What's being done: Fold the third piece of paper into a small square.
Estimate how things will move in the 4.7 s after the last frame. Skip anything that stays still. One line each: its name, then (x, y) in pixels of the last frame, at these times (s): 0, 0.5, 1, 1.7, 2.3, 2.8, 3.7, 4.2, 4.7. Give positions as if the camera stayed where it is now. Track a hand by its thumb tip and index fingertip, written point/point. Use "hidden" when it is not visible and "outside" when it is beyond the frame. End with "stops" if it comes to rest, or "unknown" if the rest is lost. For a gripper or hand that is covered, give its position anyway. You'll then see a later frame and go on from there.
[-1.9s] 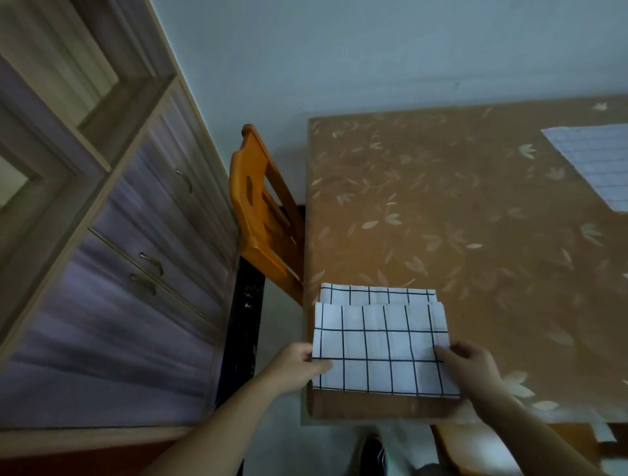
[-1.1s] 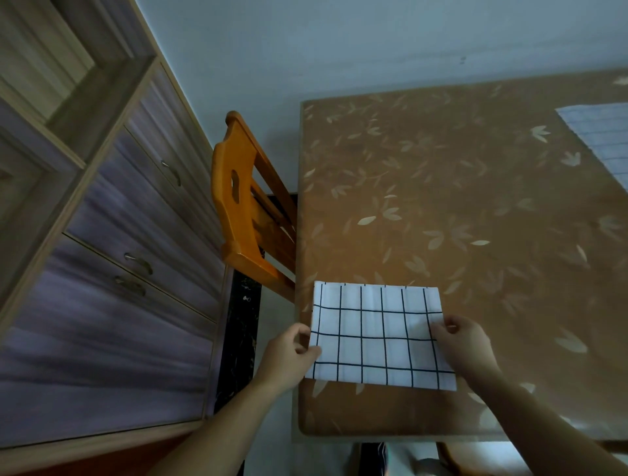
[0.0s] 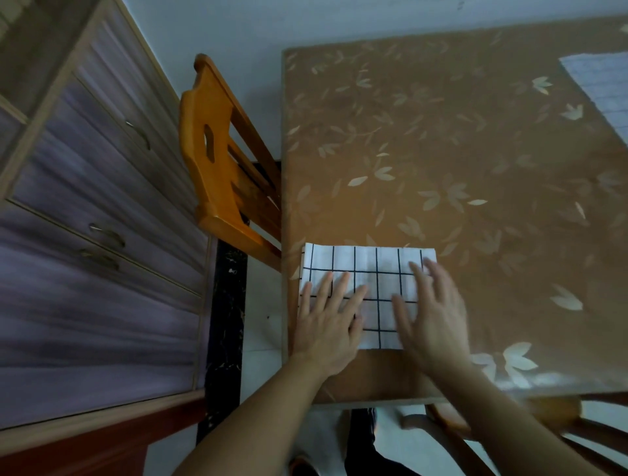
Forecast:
white cloth with black grid: (369, 296) (369, 297) (368, 298) (364, 314) (494, 408) (608, 371) (583, 238) (542, 309) (538, 308)
left hand: (361, 312)/(361, 279) (360, 313)/(360, 279) (328, 303)/(322, 270) (378, 363)/(379, 334) (483, 380)/(454, 387) (545, 329)/(532, 334) (514, 259)/(532, 241) (480, 314)/(489, 309) (489, 309)/(487, 296)
right hand: (397, 293)/(412, 264) (396, 316)/(405, 283) (412, 318)/(428, 278) (388, 363)/(397, 359) (589, 450)/(597, 335) outside outside (587, 339)/(596, 334) (587, 338)/(591, 334)

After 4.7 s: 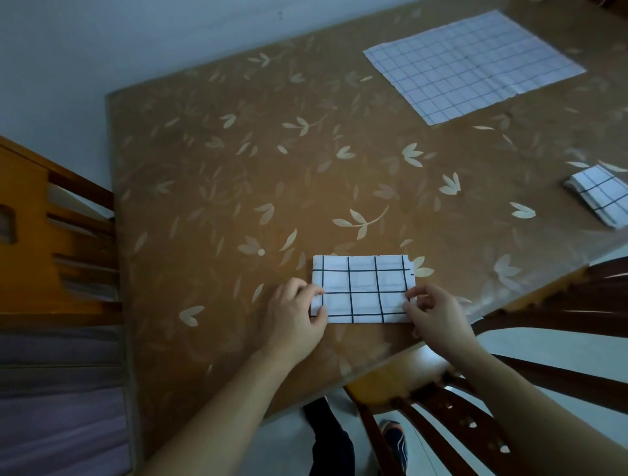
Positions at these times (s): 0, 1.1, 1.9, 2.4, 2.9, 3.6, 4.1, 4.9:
white cloth with black grid: (362, 289) (359, 285) (367, 289) (331, 302) (329, 335) (331, 316) (333, 315) (324, 309)
left hand: (322, 304)/(322, 291) (354, 304)/(351, 265) (290, 351)/(290, 316) (272, 378)/(276, 334) (310, 366)/(311, 367) (306, 322)/(295, 289) (318, 327)/(324, 295) (326, 326)/(325, 289)
right hand: (404, 301)/(405, 297) (373, 287)/(383, 258) (310, 320)/(316, 309) (317, 352)/(307, 338) (338, 400)/(338, 348) (359, 316)/(359, 321) (354, 307)/(363, 308) (325, 318)/(340, 281)

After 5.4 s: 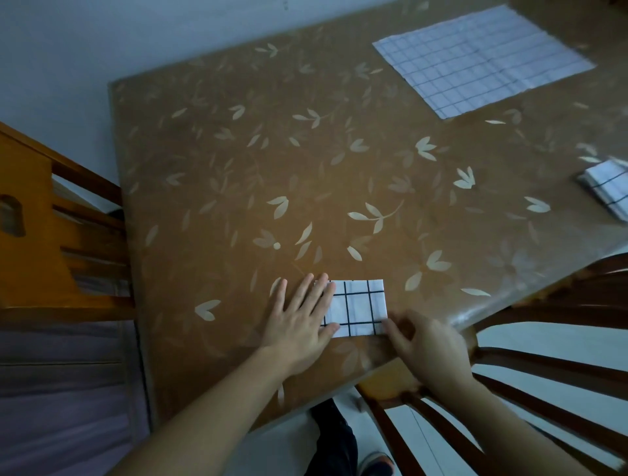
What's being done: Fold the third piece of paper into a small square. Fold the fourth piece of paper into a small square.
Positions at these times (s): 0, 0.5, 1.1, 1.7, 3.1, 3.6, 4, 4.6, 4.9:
white cloth with black grid: (351, 308) (356, 307) (598, 393) (588, 307) (464, 266) (457, 271) stops
left hand: (337, 318)/(330, 276) (349, 330)/(331, 284) outside (592, 318)/(586, 310) (484, 276)/(456, 244) outside outside outside outside/(595, 62)
right hand: (382, 321)/(393, 327) (374, 320)/(379, 316) outside outside (568, 247)/(552, 236) outside outside outside outside

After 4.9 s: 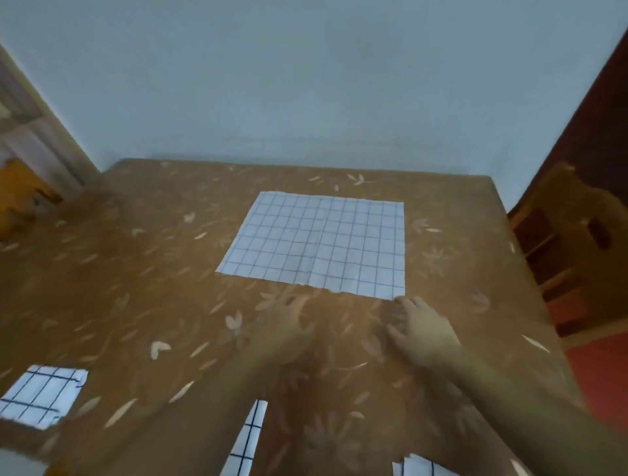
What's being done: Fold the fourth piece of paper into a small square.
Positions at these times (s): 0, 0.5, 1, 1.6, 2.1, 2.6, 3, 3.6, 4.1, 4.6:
white cloth with grey grid: (321, 241) (321, 244) (343, 278) (449, 331) (490, 318) (433, 340) (462, 294) (458, 385) (453, 394) (389, 333)
left hand: (318, 317)/(310, 289) (380, 298)/(356, 277) (398, 302)/(396, 302) (415, 373)/(425, 375) (532, 291)/(534, 315) (397, 296)/(401, 293) (354, 256)/(337, 246) (396, 349)/(403, 329) (402, 345)/(406, 343) (393, 261)/(397, 270)
right hand: (388, 322)/(394, 300) (388, 306)/(394, 284) (421, 326)/(420, 278) (521, 360)/(552, 362) outside outside outside outside (486, 337)/(482, 335) (484, 315)/(485, 313)

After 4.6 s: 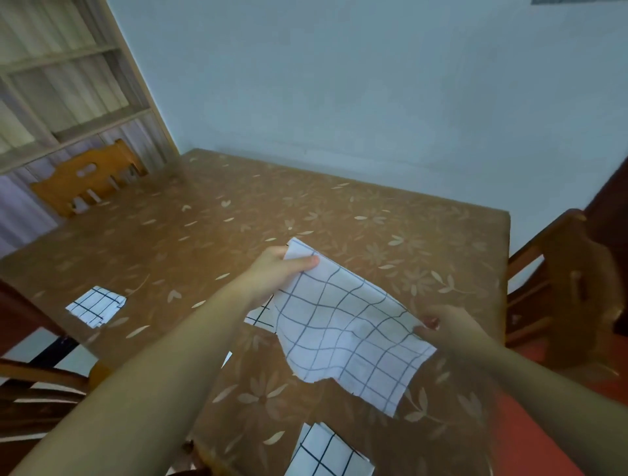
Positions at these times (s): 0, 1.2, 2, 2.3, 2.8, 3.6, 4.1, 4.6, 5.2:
white cloth with grey grid: (341, 329) (345, 329) (369, 243) (359, 290) (362, 316) (354, 334) (351, 338) (353, 340) (352, 334)
left hand: (316, 259)/(320, 267) (282, 279)/(285, 284) (293, 267)/(293, 255) (296, 331)/(295, 326) (289, 332)/(287, 345) (279, 369)/(276, 366) (275, 371)/(266, 349) (305, 383)/(308, 383) (315, 373)/(314, 378)
right hand: (412, 329)/(415, 328) (426, 300)/(429, 302) (461, 244)/(461, 227) (433, 326)/(436, 319) (435, 351)/(435, 355) (431, 365)/(436, 380) (431, 381)/(442, 361) (400, 420)/(398, 396) (393, 386)/(387, 378)

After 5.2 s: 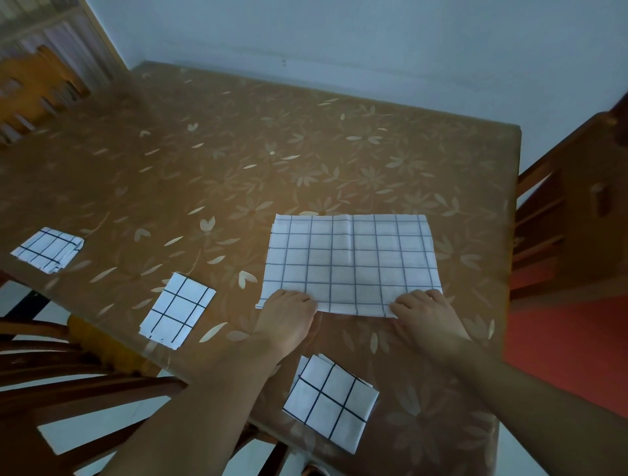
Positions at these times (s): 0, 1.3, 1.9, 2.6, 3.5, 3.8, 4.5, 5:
white cloth with grey grid: (350, 263) (353, 276) (353, 249) (349, 260) stops
left hand: (311, 306)/(310, 312) (316, 317)/(318, 318) (322, 285)/(327, 280) (333, 312)/(317, 310) (341, 303)/(319, 303) (342, 303)/(318, 305) (357, 294)/(346, 305) (292, 310)/(285, 317)
right hand: (397, 314)/(389, 306) (419, 337)/(411, 332) (406, 287)/(401, 285) (411, 301)/(407, 302) (351, 291)/(352, 264) (414, 290)/(416, 265) (354, 287)/(362, 296) (360, 292)/(371, 303)

